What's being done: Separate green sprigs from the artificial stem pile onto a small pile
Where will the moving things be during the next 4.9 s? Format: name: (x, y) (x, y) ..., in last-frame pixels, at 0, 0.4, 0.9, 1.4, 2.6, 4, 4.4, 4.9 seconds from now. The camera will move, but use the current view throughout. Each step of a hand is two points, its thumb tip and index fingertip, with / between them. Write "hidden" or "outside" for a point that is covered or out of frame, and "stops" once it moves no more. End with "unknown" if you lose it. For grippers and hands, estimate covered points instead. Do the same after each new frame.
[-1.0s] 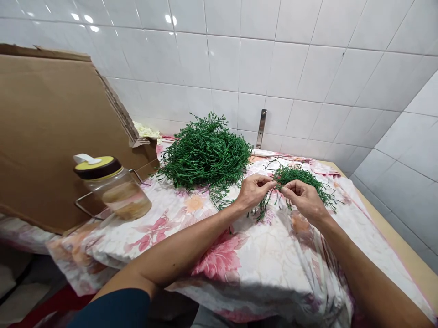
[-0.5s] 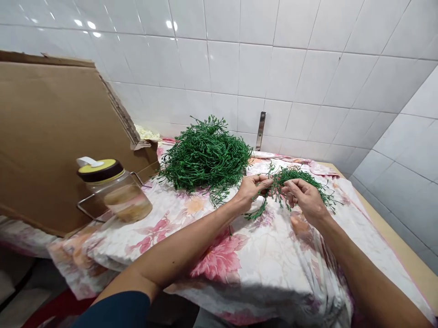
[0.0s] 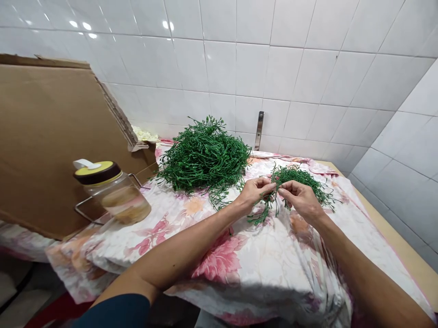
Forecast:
green artificial branching stem: (269, 200) (274, 203) (274, 200) (274, 203) (270, 206) (269, 211) (269, 210) (265, 211)
left hand: (281, 185)/(273, 190) (282, 191)/(275, 191) (279, 185)/(269, 189) (277, 191)/(275, 192) (282, 192)/(275, 195) (280, 195)/(278, 195) (281, 194)/(279, 194) (282, 191)/(276, 197)
right hand: (279, 189)/(281, 192) (284, 184)/(286, 188) (287, 184)/(286, 187) (281, 189)/(280, 192) stops

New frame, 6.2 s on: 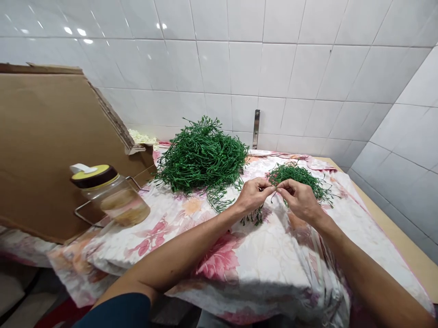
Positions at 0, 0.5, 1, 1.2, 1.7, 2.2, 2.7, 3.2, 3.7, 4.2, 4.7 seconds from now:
right hand: (278, 189)/(277, 191) (276, 189)/(277, 192) (277, 188)/(276, 191) (276, 189)/(276, 194) (287, 184)/(287, 187) (289, 181)/(286, 181) (279, 188)/(277, 189) (277, 189)/(279, 190) (280, 191)/(280, 193) (277, 191)/(279, 192) (274, 188)/(280, 191)

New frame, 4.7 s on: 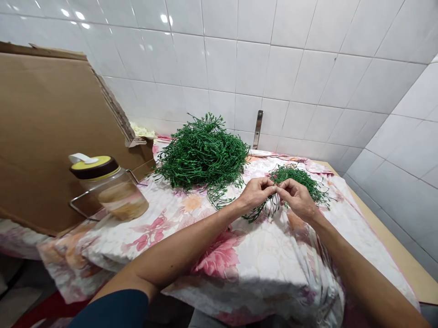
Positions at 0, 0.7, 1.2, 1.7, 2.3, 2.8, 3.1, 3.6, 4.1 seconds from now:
green artificial branching stem: (264, 202) (256, 197) (265, 202) (269, 204) (266, 208) (266, 207) (266, 206) (266, 206) (258, 195)
left hand: (280, 188)/(273, 193) (271, 177)/(268, 182) (276, 188)/(275, 187) (277, 189)/(275, 188) (276, 189)/(275, 191) (275, 190)/(277, 191) (275, 190)/(276, 191) (272, 191)/(273, 193) (267, 178)/(261, 183)
right hand: (277, 188)/(282, 192) (299, 176)/(303, 180) (295, 179)/(295, 180) (279, 190)/(278, 190) (279, 190)/(278, 193) (279, 190)/(281, 196) (277, 191)/(279, 196) (276, 192)/(277, 196) (296, 178)/(296, 181)

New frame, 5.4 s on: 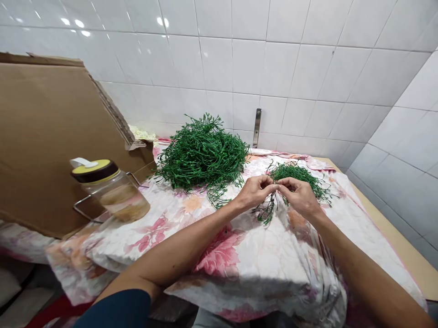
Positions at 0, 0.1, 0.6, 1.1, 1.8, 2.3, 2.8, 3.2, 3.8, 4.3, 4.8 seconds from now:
green artificial branching stem: (269, 202) (269, 202) (268, 202) (269, 205) (267, 199) (270, 200) (268, 203) (269, 204) (264, 194) (268, 192) (272, 194)
left hand: (278, 187)/(271, 190) (277, 185)/(270, 190) (275, 183)/(270, 189) (273, 188)/(272, 191) (275, 180)/(268, 186) (276, 184)/(273, 187) (273, 186)/(271, 190) (268, 189)/(274, 190) (272, 180)/(266, 185) stops
right hand: (277, 186)/(277, 187) (277, 186)/(277, 188) (275, 185)/(276, 189) (275, 188)/(277, 192) (277, 185)/(273, 185) (276, 187)/(278, 191) (275, 190)/(278, 193) (278, 189)/(282, 192) (298, 174)/(302, 175) (310, 166)/(310, 166) (275, 190)/(277, 193)

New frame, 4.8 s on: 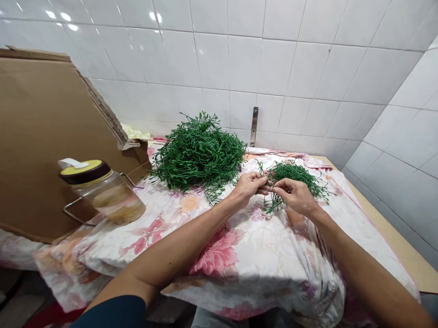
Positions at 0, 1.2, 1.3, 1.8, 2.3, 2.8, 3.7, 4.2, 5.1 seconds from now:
green artificial branching stem: (270, 193) (272, 197) (272, 197) (275, 199) (274, 200) (273, 200) (265, 201) (264, 204) (265, 205)
left hand: (271, 178)/(266, 182) (277, 183)/(269, 187) (277, 182)/(269, 187) (278, 185)/(271, 190) (279, 188)/(270, 190) (279, 189)/(272, 190) (273, 186)/(268, 192) (271, 189)/(271, 192) (271, 191)/(275, 192)

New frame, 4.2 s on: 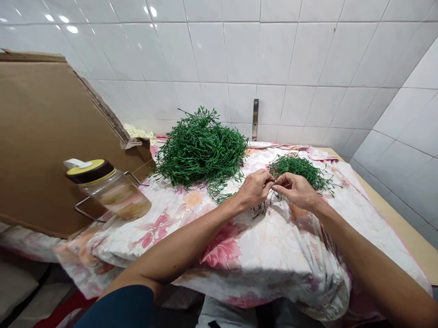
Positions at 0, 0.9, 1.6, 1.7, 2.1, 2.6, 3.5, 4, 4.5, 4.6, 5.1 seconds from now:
green artificial branching stem: (266, 199) (267, 199) (267, 198) (266, 198) (265, 200) (257, 187) (270, 188) (270, 191) (273, 193) (271, 192) (271, 188)
left hand: (272, 183)/(273, 186) (273, 185)/(277, 186) (274, 182)/(274, 185) (274, 182)/(275, 184) (271, 184)/(272, 186) (264, 170)/(259, 176) (278, 175)/(276, 180) (278, 175)/(272, 182) (280, 181)/(278, 183) (279, 177)/(274, 182) (278, 173)/(274, 181)
right hand: (273, 186)/(277, 187) (276, 184)/(283, 192) (277, 186)/(278, 188) (277, 186)/(278, 188) (276, 188)/(276, 190) (294, 170)/(296, 172) (274, 178)/(274, 182) (275, 179)/(277, 183) (281, 180)/(280, 180) (282, 181)/(280, 176) (275, 178)/(275, 183)

